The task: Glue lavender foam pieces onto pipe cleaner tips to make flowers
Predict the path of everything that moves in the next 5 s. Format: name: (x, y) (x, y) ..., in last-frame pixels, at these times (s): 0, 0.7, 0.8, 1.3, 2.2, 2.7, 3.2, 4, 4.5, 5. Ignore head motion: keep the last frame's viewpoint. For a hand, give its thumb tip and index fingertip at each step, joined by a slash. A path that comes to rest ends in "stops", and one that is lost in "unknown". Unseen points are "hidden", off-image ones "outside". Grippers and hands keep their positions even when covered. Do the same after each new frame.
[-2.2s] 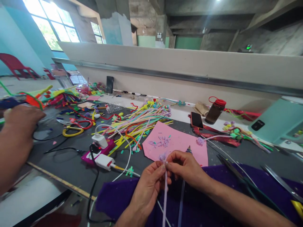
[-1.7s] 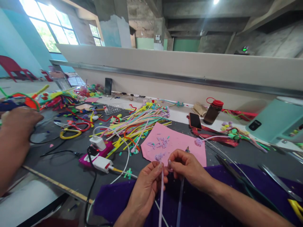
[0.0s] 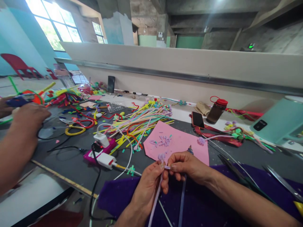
lavender pipe cleaner flower: (159, 188) (159, 188) (159, 188) (160, 190) (157, 199) (157, 198) (157, 200) (154, 199) (165, 192) (166, 191)
left hand: (166, 165)/(167, 171) (166, 165)/(167, 170) (165, 164)/(167, 170) (168, 166)/(169, 175) (174, 177)/(178, 184) (175, 178)/(178, 184) (175, 177)/(178, 184) (174, 176)/(176, 182) (173, 172)/(171, 178) (174, 172)/(170, 176)
right hand: (171, 169)/(171, 170) (175, 161)/(171, 162) (175, 164)/(172, 163) (173, 168)/(173, 171) (182, 167)/(182, 169) (180, 169)/(179, 171) (179, 168)/(180, 171) (180, 167)/(176, 171) (182, 158)/(178, 160) (180, 160)/(174, 159)

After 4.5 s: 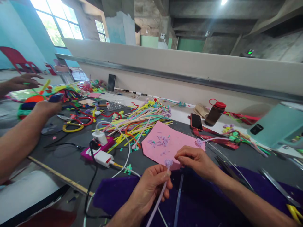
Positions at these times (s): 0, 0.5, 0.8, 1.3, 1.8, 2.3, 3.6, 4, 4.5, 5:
lavender pipe cleaner flower: (162, 192) (163, 191) (163, 191) (163, 192) (160, 190) (156, 185) (156, 184) (147, 183) stops
left hand: (170, 172)/(168, 178) (171, 172)/(167, 176) (172, 173)/(168, 176) (172, 175)/(169, 177) (168, 170)/(166, 174) (162, 163)/(162, 169) (158, 165)/(158, 166) (152, 159)/(153, 163) (154, 160)/(152, 166) (154, 162)/(156, 165)
right hand: (179, 158)/(176, 161) (178, 160)/(172, 159) (176, 164)/(171, 162) (179, 165)/(175, 162) (178, 165)/(174, 161) (174, 166)/(170, 166) (158, 192)/(158, 201) (169, 174)/(163, 176) (168, 151)/(164, 151) (169, 151)/(167, 150)

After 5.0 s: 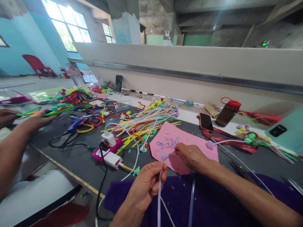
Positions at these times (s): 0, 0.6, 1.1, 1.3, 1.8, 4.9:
lavender pipe cleaner flower: (160, 188) (171, 186) (171, 188) (170, 186) (175, 187) (173, 191)
small lavender foam piece: hidden hidden (173, 163) (172, 164) (180, 171) hidden
left hand: (164, 166)/(166, 170) (173, 160)/(175, 164) (172, 162)/(171, 170) (172, 163)/(171, 171) (178, 169)/(177, 178) (175, 170)/(174, 180)
right hand: (179, 154)/(176, 152) (187, 157)/(187, 159) (177, 164)/(176, 167) (177, 166)/(175, 168) (185, 172)/(184, 175) unknown

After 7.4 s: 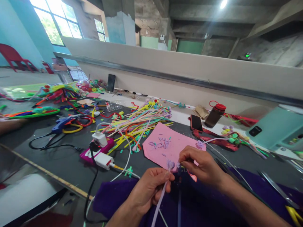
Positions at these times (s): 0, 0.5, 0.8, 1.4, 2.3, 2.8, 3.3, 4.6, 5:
lavender pipe cleaner flower: (163, 191) (163, 195) (164, 197) (164, 199) (163, 196) (161, 186) (163, 183) (194, 180) (195, 183)
left hand: (170, 173)/(173, 180) (173, 176)/(177, 187) (174, 177)/(177, 188) (174, 179)/(176, 189) (173, 175)/(176, 185) (164, 166)/(167, 175) (160, 162)/(163, 167) (194, 185)/(194, 194) (195, 181)/(191, 198)
right hand: (184, 163)/(182, 167) (182, 168)/(180, 172) (181, 172)/(180, 175) (181, 171)/(180, 174) (186, 165)/(178, 164) (179, 166)/(174, 168) (170, 185)/(167, 190) (195, 189)/(189, 177) (201, 197)/(191, 165)

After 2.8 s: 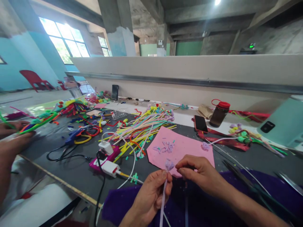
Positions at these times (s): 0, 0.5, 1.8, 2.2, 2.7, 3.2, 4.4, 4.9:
lavender pipe cleaner flower: (164, 192) (166, 189) (195, 185) (195, 189) (189, 192) (187, 191) (176, 194) (175, 195)
left hand: (167, 172)/(171, 181) (162, 168)/(165, 173) (195, 191)/(197, 201) (196, 187)/(193, 204) (188, 177)/(193, 194) (194, 188)/(187, 188) (182, 179)/(181, 188) (182, 182)/(179, 188)
right hand: (181, 171)/(177, 173) (173, 191)/(170, 196) (195, 196)/(187, 183) (200, 204)/(188, 171) (201, 194)/(186, 164) (192, 185)/(183, 169) (185, 179)/(175, 166) (187, 186)/(174, 163)

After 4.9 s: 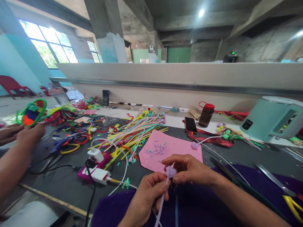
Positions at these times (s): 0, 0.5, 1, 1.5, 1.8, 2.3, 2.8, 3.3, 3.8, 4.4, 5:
lavender pipe cleaner flower: (163, 194) (164, 196) (165, 198) (144, 194) (137, 191) (138, 190) (141, 192) (159, 181) (166, 177) (165, 175) (165, 174)
small lavender foam piece: hidden hidden hidden hidden hidden hidden hidden (163, 159) (167, 150) (163, 155) (169, 144)
left hand: (170, 181)/(168, 187) (170, 183)/(169, 187) (170, 186)/(169, 193) (146, 170)/(147, 173) (136, 167)/(137, 171) (138, 169)/(138, 173) (143, 169)/(143, 175) (159, 157)/(160, 163) (161, 151)/(162, 156) (162, 156)/(162, 157) (164, 158)/(165, 164)
right hand: (174, 184)/(163, 164) (173, 181)/(165, 171) (173, 184)/(164, 170) (170, 157)/(167, 160) (162, 151)/(159, 154) (150, 157)/(148, 157) (157, 160)/(155, 164) (165, 161)/(164, 160) (169, 151)/(166, 149) (167, 158)/(163, 156) (170, 148)/(170, 149)

